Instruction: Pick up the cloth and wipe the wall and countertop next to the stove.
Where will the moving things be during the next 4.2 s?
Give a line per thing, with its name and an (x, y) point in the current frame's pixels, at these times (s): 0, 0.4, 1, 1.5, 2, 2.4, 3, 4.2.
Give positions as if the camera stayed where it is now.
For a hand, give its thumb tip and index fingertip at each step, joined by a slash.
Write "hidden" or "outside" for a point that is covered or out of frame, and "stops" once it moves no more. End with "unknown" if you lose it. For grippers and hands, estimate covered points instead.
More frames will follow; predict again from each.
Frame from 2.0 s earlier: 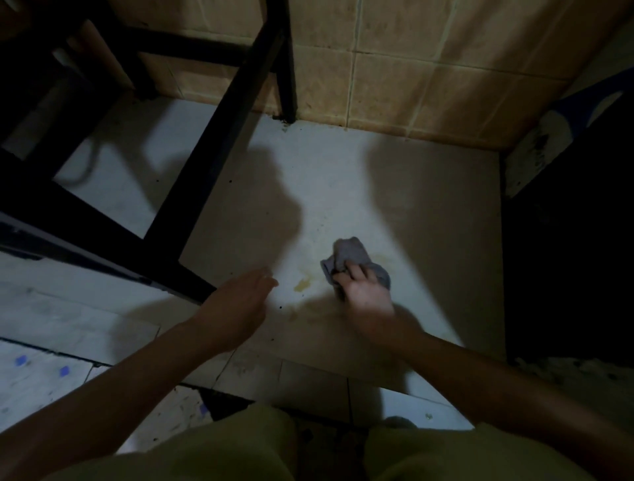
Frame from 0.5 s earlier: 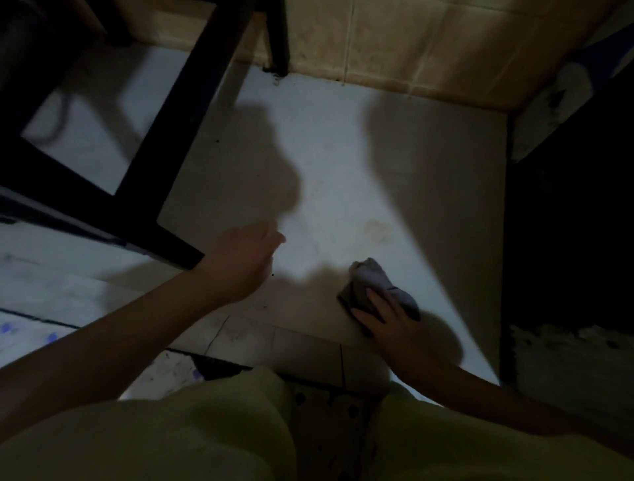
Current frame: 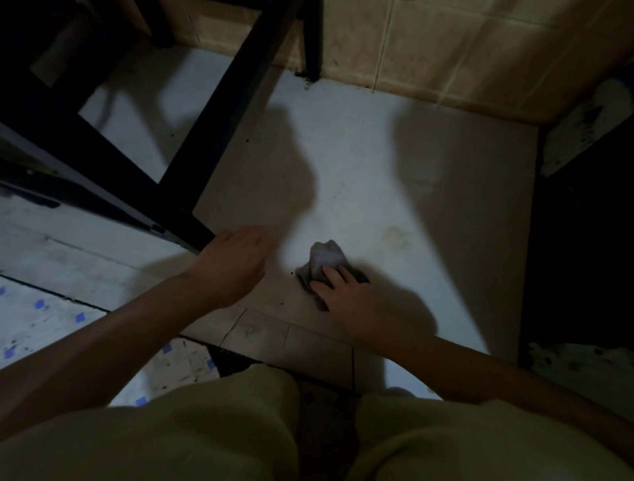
grey cleaning cloth: (327, 269) (418, 268) (418, 297) (385, 260) (466, 275) (350, 284) (331, 237) (38, 391)
left hand: (259, 259)/(272, 237) (330, 246)/(344, 235) (331, 247)/(344, 237) (336, 244)/(346, 235) (340, 245)/(352, 234) (305, 251)/(318, 231) (238, 270)/(267, 247) outside
right hand: (325, 299)/(311, 276) (423, 294)/(408, 270) (416, 333)/(392, 313) (386, 282)/(375, 262) (459, 302)/(450, 275) (352, 318)/(337, 316) (347, 258)/(328, 237) (62, 386)/(35, 390)

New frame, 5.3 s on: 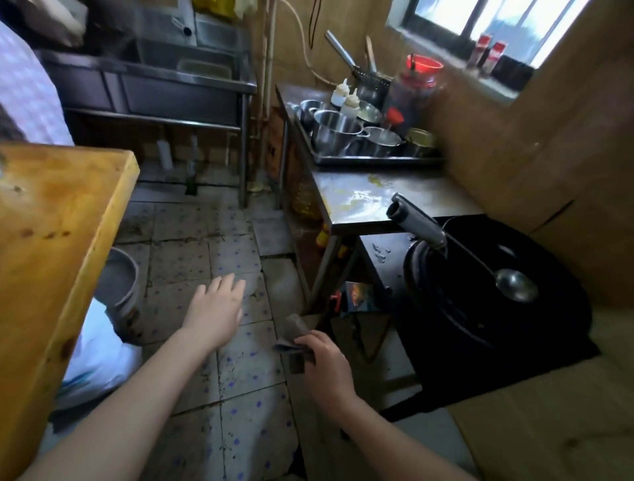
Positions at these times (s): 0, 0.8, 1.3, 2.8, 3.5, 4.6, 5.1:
grey cleaning cloth: (296, 342) (486, 390) (453, 361) (394, 285) (379, 244) (343, 209) (342, 208)
left hand: (241, 302)/(242, 276) (372, 315)/(379, 297) (359, 316)/(364, 301) (344, 230)/(352, 230) (341, 190)/(347, 191) (330, 166)/(339, 170) (321, 165)/(329, 167)
right hand: (309, 354)/(295, 336) (501, 409)/(488, 384) (459, 377)/(448, 359) (386, 296)/(386, 286) (372, 253)/(375, 245) (328, 211)/(333, 205) (319, 210)/(329, 202)

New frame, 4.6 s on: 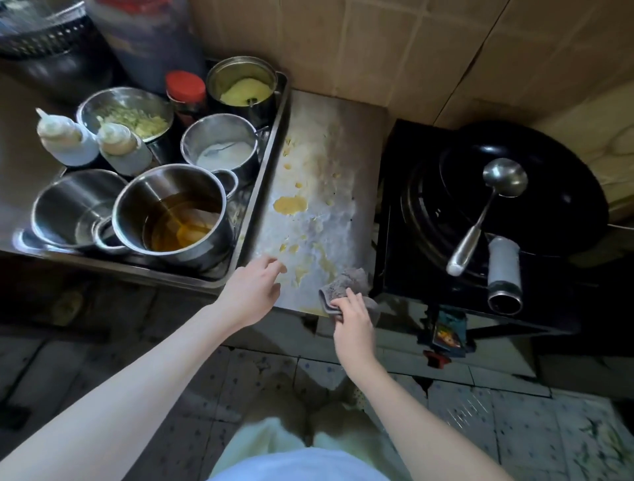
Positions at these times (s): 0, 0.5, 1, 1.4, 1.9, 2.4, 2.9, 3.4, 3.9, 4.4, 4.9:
grey cleaning cloth: (346, 294) (336, 289) (301, 275) (295, 253) (309, 251) (275, 239) (326, 208) (281, 192) (332, 170) (282, 154) (332, 133)
left hand: (279, 280)/(284, 266) (262, 290)/(267, 275) (250, 288)/(254, 272) (244, 283)/(249, 269) (241, 286)/(245, 271) (229, 297)/(234, 280) (261, 267)/(265, 253) (258, 255)/(259, 239) (277, 230)/(281, 218) (279, 216)/(282, 205) (286, 206)/(287, 194)
right hand: (342, 317)/(330, 302) (324, 324)/(315, 300) (294, 314)/(283, 299) (305, 269)/(298, 257) (310, 263)/(301, 255) (287, 252)/(277, 244) (333, 211)/(329, 205) (286, 206)/(281, 201) (337, 170)/(331, 164) (284, 166)/(276, 164) (340, 135)/(336, 127)

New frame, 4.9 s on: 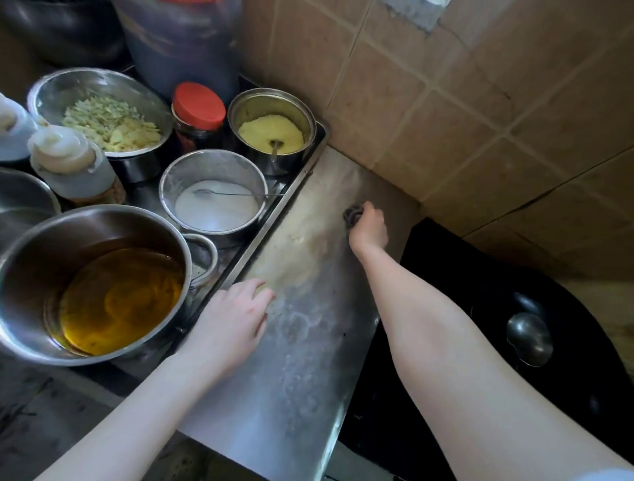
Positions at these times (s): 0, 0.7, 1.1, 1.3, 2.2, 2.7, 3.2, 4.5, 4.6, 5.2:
grey cleaning cloth: (355, 215) (326, 181) (347, 186) (384, 198) (324, 221) (290, 258) (271, 304) (288, 300) (277, 296) (267, 361)
left hand: (270, 308)/(277, 287) (279, 279)/(284, 261) (300, 257)/(302, 240) (306, 245)/(308, 229) (272, 308)/(278, 286) (243, 355)/(252, 326) (216, 399)/(227, 364) (195, 419)/(209, 390) (196, 420)/(209, 392) (197, 414)/(209, 396)
right hand: (363, 221)/(362, 210) (328, 192)/(319, 182) (358, 193)/(350, 187) (392, 204)/(390, 201) (338, 242)/(324, 230) (298, 289)/(284, 272) (281, 331)/(269, 315) (291, 319)/(276, 297) (275, 328)/(259, 306) (285, 397)/(264, 375)

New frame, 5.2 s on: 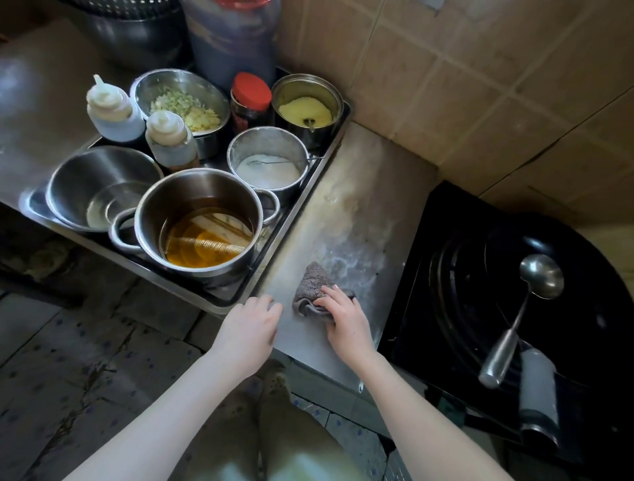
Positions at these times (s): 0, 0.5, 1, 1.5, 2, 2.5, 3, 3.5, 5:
grey cleaning cloth: (317, 292) (341, 266) (340, 210) (349, 172) (371, 159) (354, 183) (341, 231) (324, 270) (335, 300)
left hand: (274, 319)/(279, 310) (298, 284)/(303, 274) (312, 238)/(316, 230) (337, 222)/(338, 209) (333, 223)/(332, 211) (324, 242)/(322, 230) (296, 280)/(302, 267) (269, 315)/(278, 302) (297, 262)/(306, 256)
right hand: (333, 318)/(316, 302) (344, 286)/(336, 262) (353, 228)/(340, 216) (364, 187)/(348, 173) (384, 166)/(378, 157) (368, 197)/(355, 185) (357, 247)/(343, 238) (333, 293)/(319, 278) (348, 328)/(332, 309)

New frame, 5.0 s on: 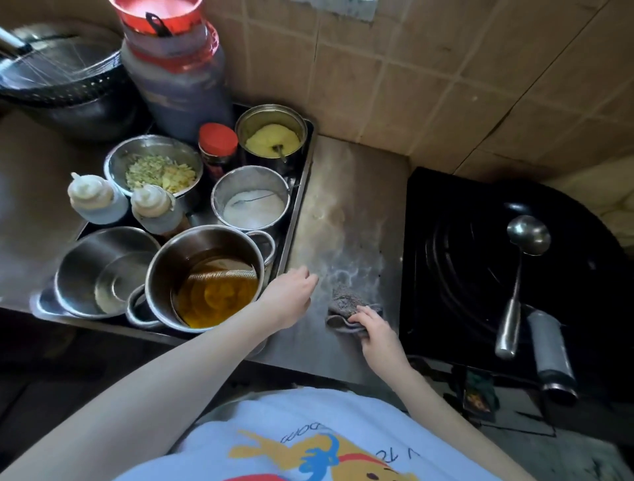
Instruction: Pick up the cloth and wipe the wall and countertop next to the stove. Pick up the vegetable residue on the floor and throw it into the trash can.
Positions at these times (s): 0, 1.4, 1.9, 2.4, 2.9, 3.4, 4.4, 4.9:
grey cleaning cloth: (349, 313) (332, 323) (337, 328) (334, 334) (343, 343) (346, 347) hidden hidden
left hand: (305, 288)/(311, 279) (314, 300)/(325, 289) (310, 302)/(321, 293) (314, 309)/(323, 301) (315, 329)/(323, 317) (405, 387)/(416, 372) outside outside
right hand: (367, 335)/(348, 321) (332, 351)/(319, 324) (357, 355)/(344, 334) (339, 365)/(327, 345) (356, 376)/(344, 347) (474, 466)/(479, 432) outside outside

